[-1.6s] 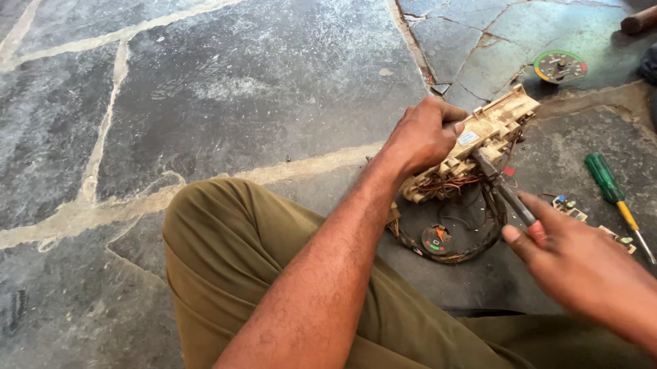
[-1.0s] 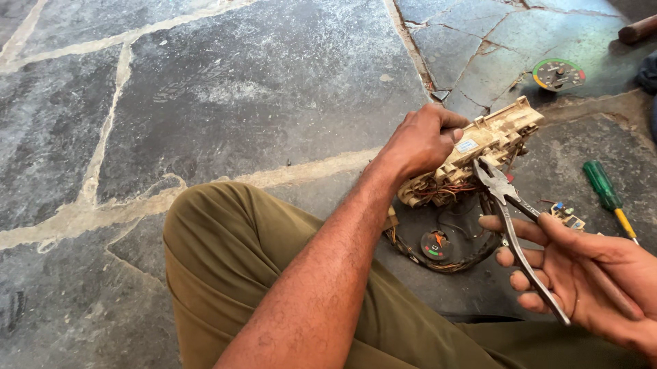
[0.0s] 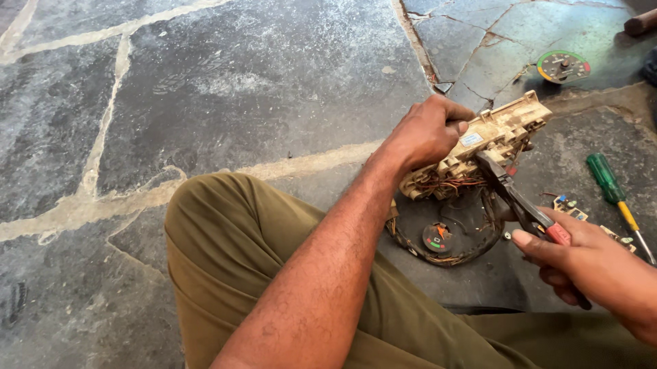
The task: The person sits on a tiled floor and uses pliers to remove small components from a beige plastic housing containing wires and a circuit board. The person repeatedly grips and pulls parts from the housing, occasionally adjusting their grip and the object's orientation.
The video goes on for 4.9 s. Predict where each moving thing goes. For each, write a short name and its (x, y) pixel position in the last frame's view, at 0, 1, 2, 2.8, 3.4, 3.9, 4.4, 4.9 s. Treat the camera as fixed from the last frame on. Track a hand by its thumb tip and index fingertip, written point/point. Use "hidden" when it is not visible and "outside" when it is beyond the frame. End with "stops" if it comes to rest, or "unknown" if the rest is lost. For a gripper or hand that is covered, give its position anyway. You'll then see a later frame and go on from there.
left hand: (466, 125)/(472, 114) (470, 128)/(474, 117) (463, 164)/(484, 127) stops
right hand: (516, 237)/(532, 242) (516, 238)/(516, 245) (532, 225)/(495, 238) (518, 240)/(514, 248) (536, 213)/(486, 233) (536, 213)/(481, 233) (510, 237)/(516, 257) (506, 242)/(520, 260)

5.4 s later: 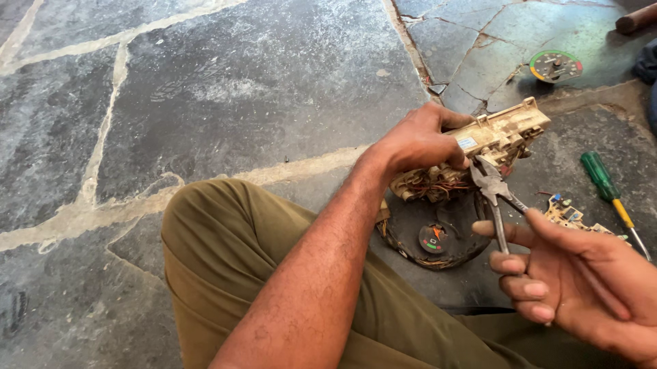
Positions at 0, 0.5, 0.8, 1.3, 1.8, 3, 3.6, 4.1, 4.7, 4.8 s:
beige plastic housing with wire harness: (472, 149) (473, 149) (475, 151) (462, 137) (467, 143) (474, 154) (471, 160) stops
red-handled metal pliers: (514, 219) (512, 222) (508, 216) (524, 249) (518, 284) stops
left hand: (463, 167)/(478, 125) (465, 166)/(480, 126) (465, 167)/(484, 128) (461, 149)/(464, 119) (458, 124)/(453, 119) (467, 134)/(465, 126) (467, 142)/(466, 138) stops
right hand: (524, 218)/(480, 234) (521, 218)/(477, 238) (508, 245)/(511, 257) (526, 283)/(522, 258) (507, 250)/(516, 227) (479, 171)/(492, 165) (483, 175)/(492, 167) stops

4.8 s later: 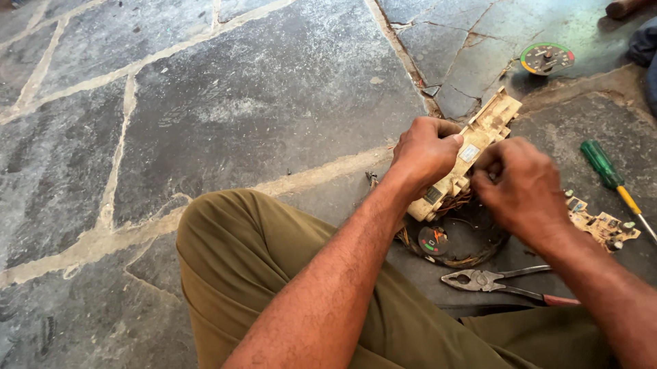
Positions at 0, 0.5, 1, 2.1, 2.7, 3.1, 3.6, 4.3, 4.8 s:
left hand: (461, 137)/(458, 133) (459, 133)/(455, 129) (462, 133)/(458, 129) (451, 148)/(453, 147) (453, 144)/(452, 142) (457, 144)/(458, 141) (474, 138)/(458, 141) stops
right hand: (475, 172)/(487, 166) (477, 167)/(485, 153) (478, 168)/(488, 160) (484, 175)/(492, 160) (484, 173)/(493, 158) (482, 175)/(489, 158) (479, 175)/(487, 159) (477, 171)/(487, 165) (483, 174)/(489, 169)

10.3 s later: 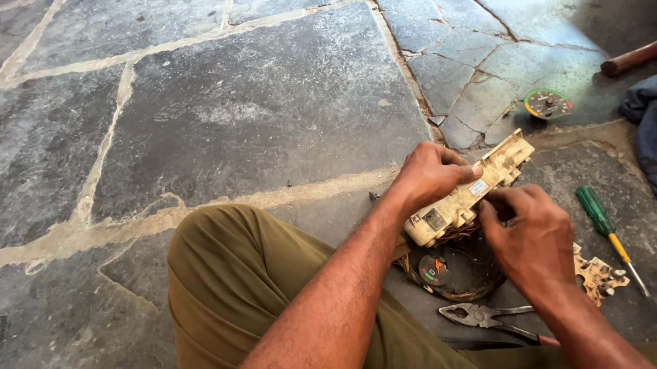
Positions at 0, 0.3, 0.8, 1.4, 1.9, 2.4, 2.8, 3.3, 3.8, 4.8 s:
red-handled metal pliers: (505, 318) (505, 318) (505, 318) (505, 318) (499, 315) (496, 308) (558, 249) (532, 261) (530, 257) (518, 240)
left hand: (481, 173)/(466, 173) (482, 174)/(466, 174) (482, 175)/(467, 175) (486, 179)/(464, 171) (470, 203)/(463, 170) (477, 202)/(468, 179) (471, 203)/(470, 178) (476, 196)/(474, 167) (476, 203)/(466, 155) (478, 201)/(474, 136)
right hand: (482, 205)/(491, 196) (484, 206)/(496, 205) (495, 218)/(510, 214) (541, 324)/(534, 266) (523, 343)/(513, 282) (518, 330)/(505, 284) (582, 287)/(559, 264) (546, 274)/(521, 260) (543, 270)/(508, 261) (522, 275)/(529, 239)

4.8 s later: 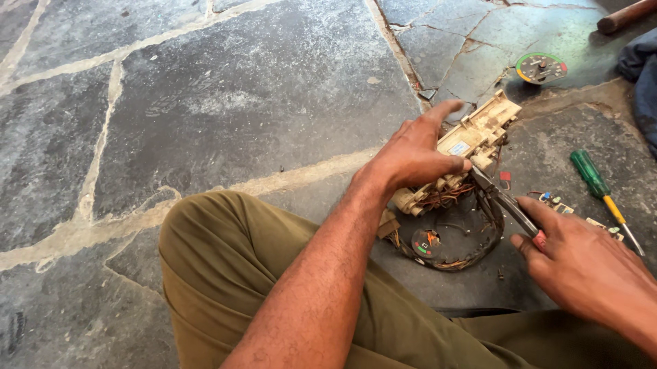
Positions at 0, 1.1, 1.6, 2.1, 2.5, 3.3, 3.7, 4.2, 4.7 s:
red-handled metal pliers: (511, 207) (509, 220) (512, 226) (501, 212) (504, 216) (491, 219) (490, 208) (493, 215) (493, 215)
left hand: (466, 171)/(459, 104) (462, 177)/(460, 130) (461, 177)/(460, 130) (459, 172)/(458, 125) (454, 170)/(457, 122) (460, 154)/(455, 120) stops
right hand: (517, 242)/(524, 206) (503, 247)/(514, 246) (520, 224)/(483, 237) (492, 239)/(505, 225) (513, 210)/(470, 224) (495, 219)/(474, 230) (485, 233)/(497, 245) (500, 217)/(479, 235) (501, 206)/(463, 222)

